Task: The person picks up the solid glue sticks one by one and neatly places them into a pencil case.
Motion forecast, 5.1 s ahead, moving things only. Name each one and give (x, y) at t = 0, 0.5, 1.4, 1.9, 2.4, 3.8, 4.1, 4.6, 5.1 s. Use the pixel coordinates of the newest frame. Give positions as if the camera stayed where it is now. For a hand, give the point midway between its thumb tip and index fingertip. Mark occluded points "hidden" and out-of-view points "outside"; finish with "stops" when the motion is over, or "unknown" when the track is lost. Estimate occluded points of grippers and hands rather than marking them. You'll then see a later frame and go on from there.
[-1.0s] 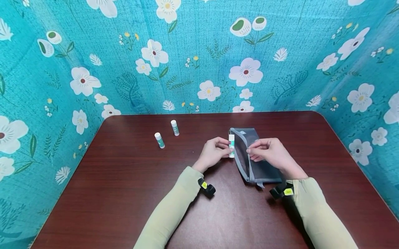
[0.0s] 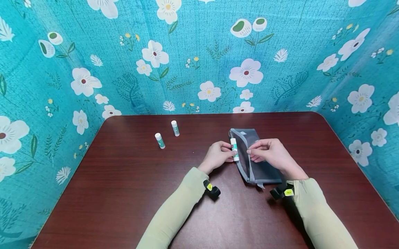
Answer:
left hand: (238, 150) (236, 147) (219, 134) (210, 128) (201, 124) (179, 117) (179, 121) (181, 126) (182, 128)

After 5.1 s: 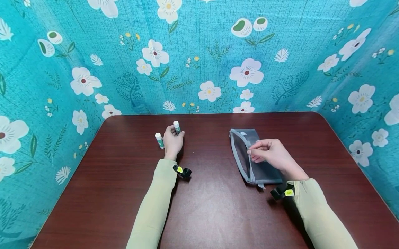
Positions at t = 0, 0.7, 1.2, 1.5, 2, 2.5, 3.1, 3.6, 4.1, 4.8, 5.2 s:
white and green glue stick: (177, 128) (180, 128) (182, 127) (183, 128) (185, 128) (188, 128) (196, 130) (205, 134) (212, 136) (220, 139) (225, 140)
left hand: (183, 128) (184, 128) (187, 127) (188, 128) (190, 127) (193, 128) (201, 130) (210, 134) (217, 136) (223, 139) (228, 140)

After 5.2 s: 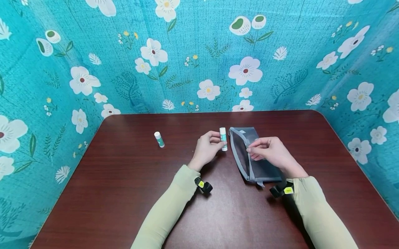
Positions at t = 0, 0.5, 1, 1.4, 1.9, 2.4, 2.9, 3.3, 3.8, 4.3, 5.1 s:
white and green glue stick: (224, 139) (229, 142) (232, 146) (234, 148) (234, 149) (244, 151) stops
left hand: (227, 139) (233, 142) (236, 146) (237, 147) (239, 149) (241, 148) (236, 143) (228, 135) (214, 127) (196, 119) (170, 114)

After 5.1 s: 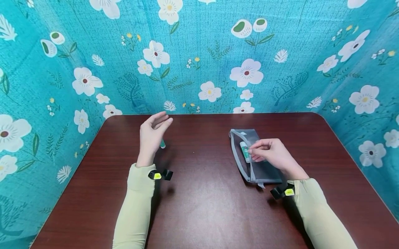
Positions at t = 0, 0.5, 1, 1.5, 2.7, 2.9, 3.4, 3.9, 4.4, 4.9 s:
left hand: (172, 116) (163, 117) (161, 123) (162, 129) (164, 142) (164, 143) (165, 144) (164, 141) stops

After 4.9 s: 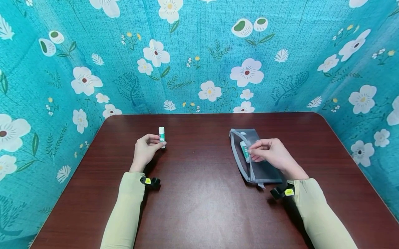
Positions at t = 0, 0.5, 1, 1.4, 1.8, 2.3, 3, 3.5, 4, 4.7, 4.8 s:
white and green glue stick: (162, 137) (165, 137) (169, 137) (173, 137) (180, 137) (191, 136) (204, 138) (211, 141) (216, 143) (227, 148) (229, 148)
left hand: (165, 140) (168, 140) (172, 141) (176, 141) (183, 142) (194, 140) (208, 143) (214, 145) (219, 147) (231, 152) (232, 153)

